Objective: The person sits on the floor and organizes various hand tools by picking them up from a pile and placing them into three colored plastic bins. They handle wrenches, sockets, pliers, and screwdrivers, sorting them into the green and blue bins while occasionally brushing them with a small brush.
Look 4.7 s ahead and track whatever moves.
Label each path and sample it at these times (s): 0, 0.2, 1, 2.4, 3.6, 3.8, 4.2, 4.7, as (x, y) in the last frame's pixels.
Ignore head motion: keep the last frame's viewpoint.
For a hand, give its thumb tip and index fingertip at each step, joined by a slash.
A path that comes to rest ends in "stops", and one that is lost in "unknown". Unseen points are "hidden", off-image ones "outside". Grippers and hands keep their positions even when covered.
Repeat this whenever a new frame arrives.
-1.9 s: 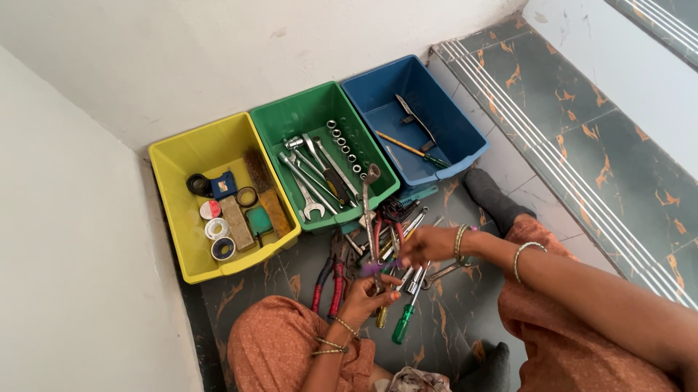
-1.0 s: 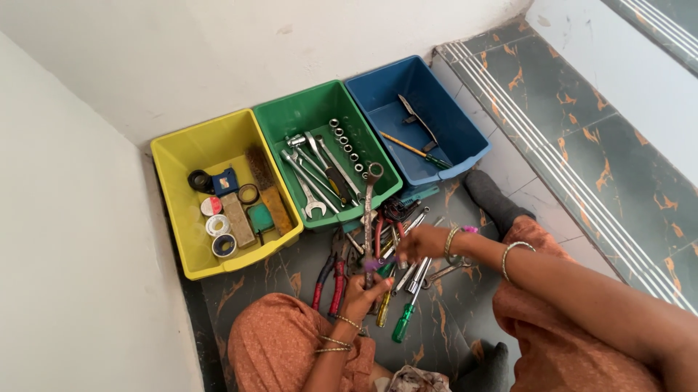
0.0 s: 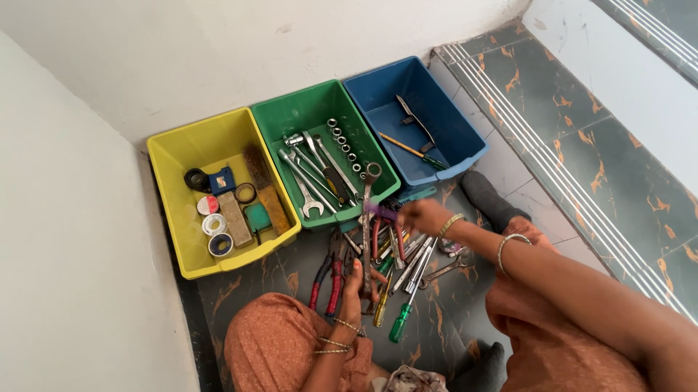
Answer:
purple toothbrush: (388, 215) (389, 191) (377, 229) (418, 200) (403, 167) (420, 149) (423, 128) (404, 143)
rusty offset ring wrench: (366, 234) (362, 232) (362, 232) (369, 227) (400, 143) (414, 138) (414, 139) (400, 145)
left hand: (353, 262)/(383, 282) (352, 262)/(382, 281) (346, 262)/(381, 278) (377, 264)/(367, 283) (406, 194)/(406, 203) (408, 176)/(409, 179) (423, 175)/(418, 160) (431, 176)/(422, 156)
right hand: (399, 219)/(400, 224) (400, 196)/(401, 198) (390, 234)/(390, 239) (419, 218)/(435, 222) (398, 191)/(393, 194) (411, 173)/(403, 170) (422, 150)/(415, 155) (407, 160)/(415, 160)

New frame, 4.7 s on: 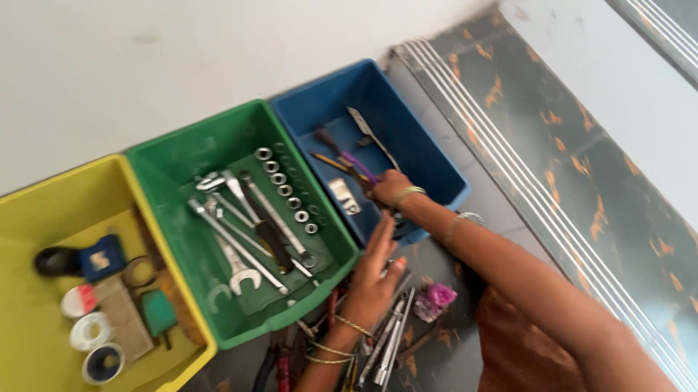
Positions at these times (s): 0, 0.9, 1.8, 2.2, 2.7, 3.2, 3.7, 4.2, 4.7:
purple toothbrush: (361, 169) (373, 226) (398, 384) (387, 350) (354, 333) outside outside (359, 326) outside
rusty offset ring wrench: (356, 174) (341, 175) stops
pliers with faded red handles: (333, 305) (333, 305) (339, 297) (337, 378) outside outside outside outside outside
left hand: (404, 257)/(388, 217) (384, 271)/(389, 262) (349, 301)/(332, 300) outside outside outside/(305, 387) outside/(295, 384) outside outside/(298, 391)
right hand: (366, 193)/(375, 189) (379, 251)/(375, 248) outside/(423, 383) (405, 383)/(399, 368) (377, 345)/(384, 340) outside/(373, 389) outside (382, 337)/(382, 336) outside/(357, 384)

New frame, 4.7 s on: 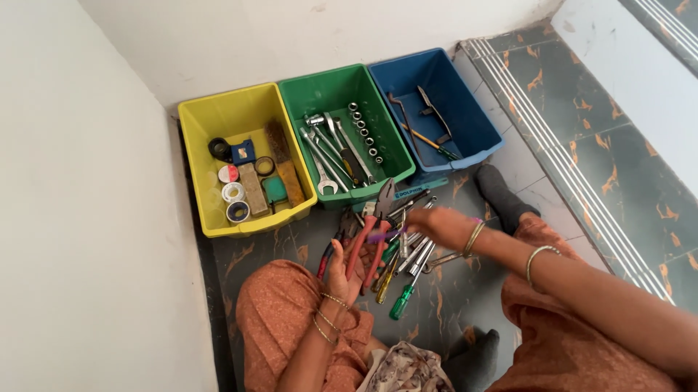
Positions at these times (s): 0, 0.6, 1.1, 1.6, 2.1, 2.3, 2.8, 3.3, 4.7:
purple toothbrush: (393, 233) (387, 251) (409, 203) (420, 200) (397, 233) (407, 206) (380, 246) (386, 207) (389, 237)
left hand: (331, 240)/(369, 227) (338, 244)/(373, 232) (345, 245)/(373, 231) (353, 248)/(373, 231) (374, 256)/(370, 223) (374, 264)/(364, 220) (374, 264)/(357, 216) (371, 250)/(369, 228) (329, 236)/(367, 221)
right hand: (410, 233)/(407, 226) (404, 247)/(400, 242) (422, 212)/(425, 213) (426, 213)/(432, 219) (414, 236)/(416, 237) (418, 216)/(427, 224) (394, 249)/(402, 258) (397, 215)/(397, 225) (402, 239)/(403, 243)

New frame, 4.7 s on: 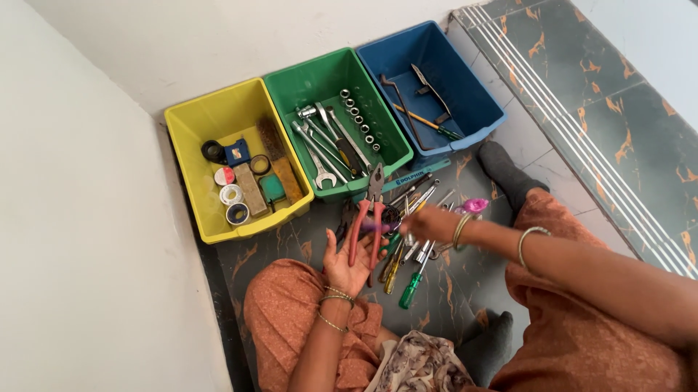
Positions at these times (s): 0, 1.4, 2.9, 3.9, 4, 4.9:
purple toothbrush: (387, 226) (376, 252) (376, 249) (388, 253) (388, 251) (388, 240)
right hand: (400, 228)/(402, 231) (392, 253)/(400, 258) (393, 253)/(396, 259) (407, 251)/(411, 259) (405, 245)/(407, 252) (403, 240)/(406, 246)

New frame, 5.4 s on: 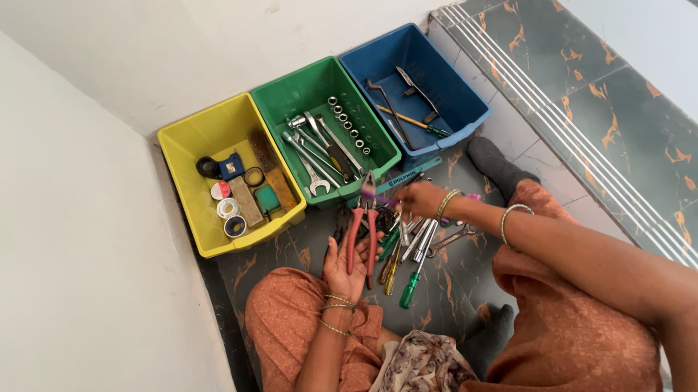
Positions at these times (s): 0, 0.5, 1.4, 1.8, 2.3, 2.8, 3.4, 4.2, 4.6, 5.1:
purple toothbrush: (384, 201) (384, 236) (402, 227) (411, 215) (418, 103) (402, 95) (405, 108) (407, 106) (408, 102) (423, 93)
pliers with faded red handles: (364, 219) (368, 218) (388, 221) (390, 210) (400, 93) (397, 105) (401, 114) (403, 127) (404, 125) (413, 113)
left hand: (329, 237)/(359, 219) (341, 237)/(363, 223) (392, 251)/(383, 224) (403, 242)/(393, 215) (411, 130)/(400, 107) (406, 111)/(402, 110) (402, 125)/(402, 121) (399, 123)/(400, 122) (399, 113)/(404, 111) (405, 112)/(408, 111)
right hand: (398, 205)/(394, 206) (383, 239)/(380, 244) (399, 226)/(393, 231) (409, 212)/(398, 219) (415, 105)/(408, 110) (410, 106)/(405, 101) (415, 118)/(410, 108) (411, 113)/(411, 110) (412, 109)/(411, 107) (424, 101)/(422, 101)

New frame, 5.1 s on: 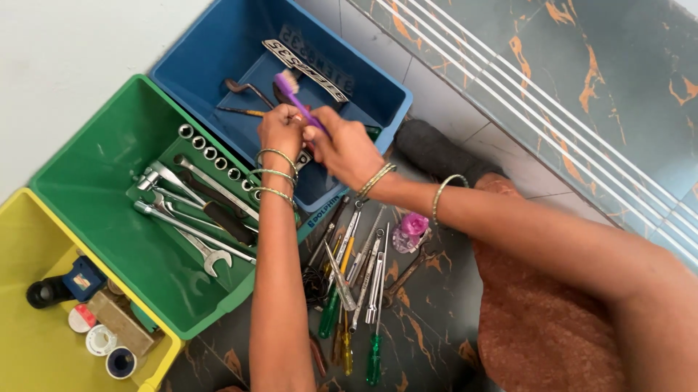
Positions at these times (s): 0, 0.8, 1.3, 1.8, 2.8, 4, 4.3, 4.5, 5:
purple toothbrush: (303, 111) (293, 131) (343, 321) (352, 283) (357, 305) (356, 314) (358, 314) (350, 306) (344, 355)
chrome socket extension bar: (374, 287) (374, 287) (374, 287) (374, 287) (382, 312) (366, 313) (370, 322) (361, 330) outside
left hand: (301, 116)/(306, 112) (305, 153)/(304, 136) (365, 328)/(353, 320) (381, 322)/(363, 326) (384, 333)/(376, 324) (373, 315)/(369, 329) (378, 311)/(370, 323) (369, 304)/(370, 314) outside/(337, 373)
right hand: (309, 127)/(308, 120) (307, 158)/(301, 138) (369, 323)/(368, 316) (380, 275)/(377, 271) (394, 304)/(381, 296) (379, 322)/(374, 313) (387, 333)/(373, 316) (376, 322)/(369, 306) outside/(357, 372)

